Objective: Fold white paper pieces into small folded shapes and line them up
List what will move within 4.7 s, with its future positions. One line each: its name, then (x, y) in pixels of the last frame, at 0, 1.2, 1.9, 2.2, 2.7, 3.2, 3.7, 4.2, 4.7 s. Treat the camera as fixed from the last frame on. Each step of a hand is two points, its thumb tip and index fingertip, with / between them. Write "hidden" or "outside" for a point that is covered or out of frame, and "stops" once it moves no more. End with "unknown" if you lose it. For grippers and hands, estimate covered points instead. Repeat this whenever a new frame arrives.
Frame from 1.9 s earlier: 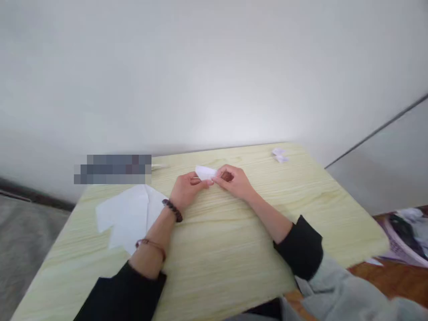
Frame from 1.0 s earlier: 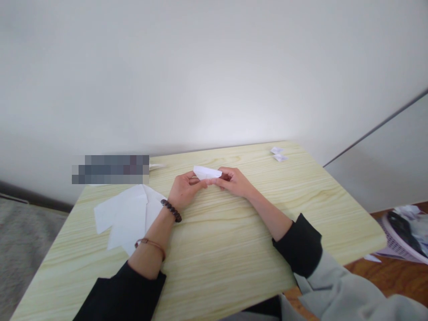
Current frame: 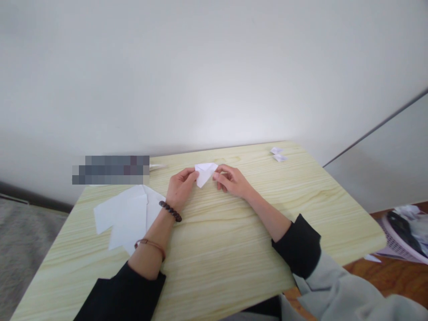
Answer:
white folded paper piece: (205, 172) (207, 183) (204, 184) (203, 184) (202, 184) (203, 185) (205, 184) (210, 188) (211, 186)
left hand: (200, 173)/(202, 174) (207, 177)/(208, 182) (205, 174)/(207, 179) (203, 174)/(206, 178) (203, 175)/(206, 180) (202, 174)/(206, 178) (204, 175)/(206, 178) (208, 178)/(211, 180) (208, 178)/(211, 180)
right hand: (214, 175)/(212, 177) (211, 178)/(211, 177) (214, 180)/(203, 180) (213, 181)/(204, 180) (214, 181)/(203, 179) (213, 181)/(204, 179) (212, 183)/(208, 178) (212, 179)/(215, 188) (212, 178)/(215, 186)

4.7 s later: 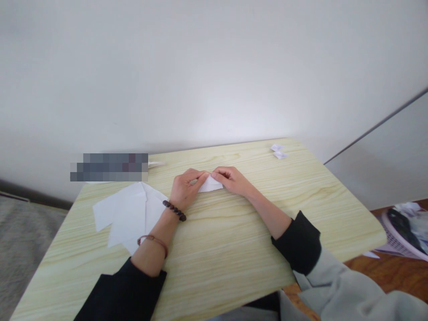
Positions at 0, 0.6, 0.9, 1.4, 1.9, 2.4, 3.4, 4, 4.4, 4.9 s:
white folded paper piece: (211, 184) (204, 177) (208, 176) (207, 178) (207, 180) (205, 182) (205, 181) (207, 181) stops
left hand: (207, 175)/(211, 177) (200, 170)/(202, 171) (205, 173)/(206, 172) (204, 174)/(207, 178) (203, 174)/(206, 181) (203, 174)/(206, 177) (201, 170)/(204, 181) (205, 173)/(206, 179) (207, 175)/(208, 178) (206, 175)/(209, 176)
right hand: (212, 175)/(214, 183) (211, 178)/(211, 181) (215, 172)/(214, 171) (215, 174)/(212, 173) (214, 174)/(209, 175) (215, 176)/(204, 177) (214, 176)/(203, 174) (215, 175)/(205, 174) (216, 167)/(210, 173) (210, 173)/(212, 180)

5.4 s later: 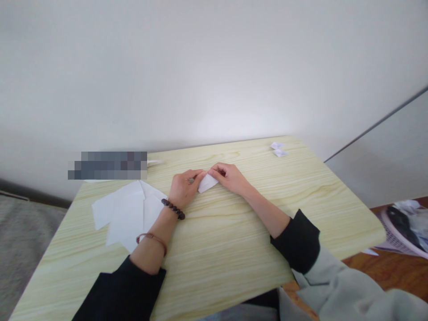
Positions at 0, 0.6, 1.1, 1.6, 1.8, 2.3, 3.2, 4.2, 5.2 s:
white folded paper piece: (207, 182) (207, 182) (206, 180) (210, 176) (214, 175) (208, 171) (204, 170) (207, 173) (207, 176)
left hand: (205, 173)/(208, 174) (203, 173)/(206, 176) (201, 173)/(204, 177) (205, 173)/(205, 175) (209, 178)/(207, 179) (210, 180)/(209, 178) (210, 178)/(209, 177) (204, 173)/(201, 161) (203, 178)/(202, 168)
right hand: (209, 172)/(210, 177) (208, 172)/(211, 177) (215, 174)/(212, 177) (210, 171)/(212, 172) (212, 169)/(213, 170) (209, 177)/(214, 182) (209, 176)/(214, 183) (214, 171)/(210, 167) (213, 173)/(210, 171)

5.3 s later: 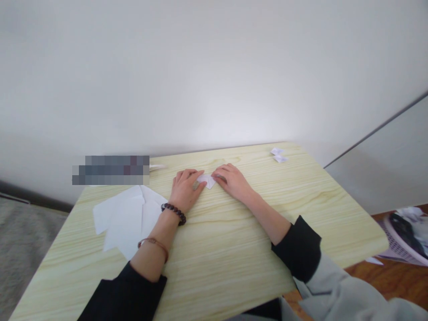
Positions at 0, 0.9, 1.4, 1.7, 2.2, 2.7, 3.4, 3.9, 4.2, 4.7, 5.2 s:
left hand: (204, 183)/(203, 172) (205, 185)/(209, 181) (203, 182)/(202, 185) (201, 182)/(201, 177) (202, 182)/(201, 178) (203, 185)/(204, 173) (208, 183)/(207, 183) (206, 184)/(208, 184) (206, 186)/(211, 184) (208, 183)/(210, 181) (201, 177)/(201, 177)
right hand: (214, 178)/(211, 178) (213, 183)/(208, 182) (224, 182)/(219, 182) (215, 180)/(215, 174) (214, 182)/(211, 172) (212, 183)/(208, 178) (212, 185)/(211, 186) (213, 183)/(212, 185) (214, 183)/(213, 185) (214, 180)/(212, 184) (216, 181)/(219, 188)

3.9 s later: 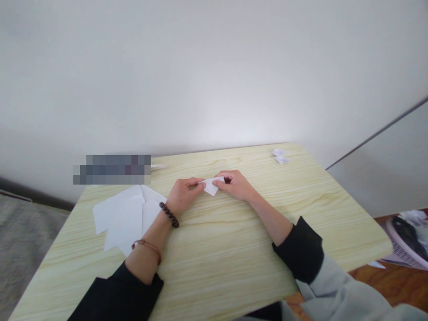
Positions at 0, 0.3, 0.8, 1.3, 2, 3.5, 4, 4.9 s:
left hand: (206, 184)/(208, 184) (206, 185)/(211, 183) (208, 182)/(210, 181) (201, 176)/(201, 176) (206, 179)/(204, 177) (201, 180)/(205, 178) stops

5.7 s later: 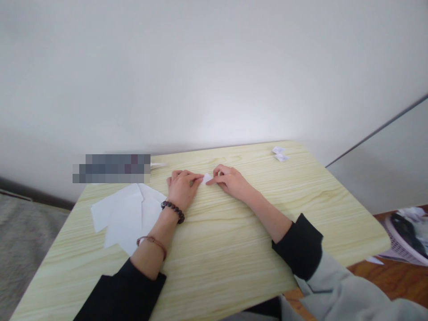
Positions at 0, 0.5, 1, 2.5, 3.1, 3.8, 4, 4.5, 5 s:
left hand: (201, 178)/(203, 178) (200, 178)/(202, 177) (205, 182)/(207, 181) (202, 176)/(202, 179) (208, 182)/(209, 182) (209, 184)/(209, 186) stops
right hand: (216, 180)/(207, 185) (223, 180)/(216, 186) (214, 182)/(211, 181) (216, 182)/(208, 172) (216, 182)/(209, 180) (213, 185)/(210, 185) stops

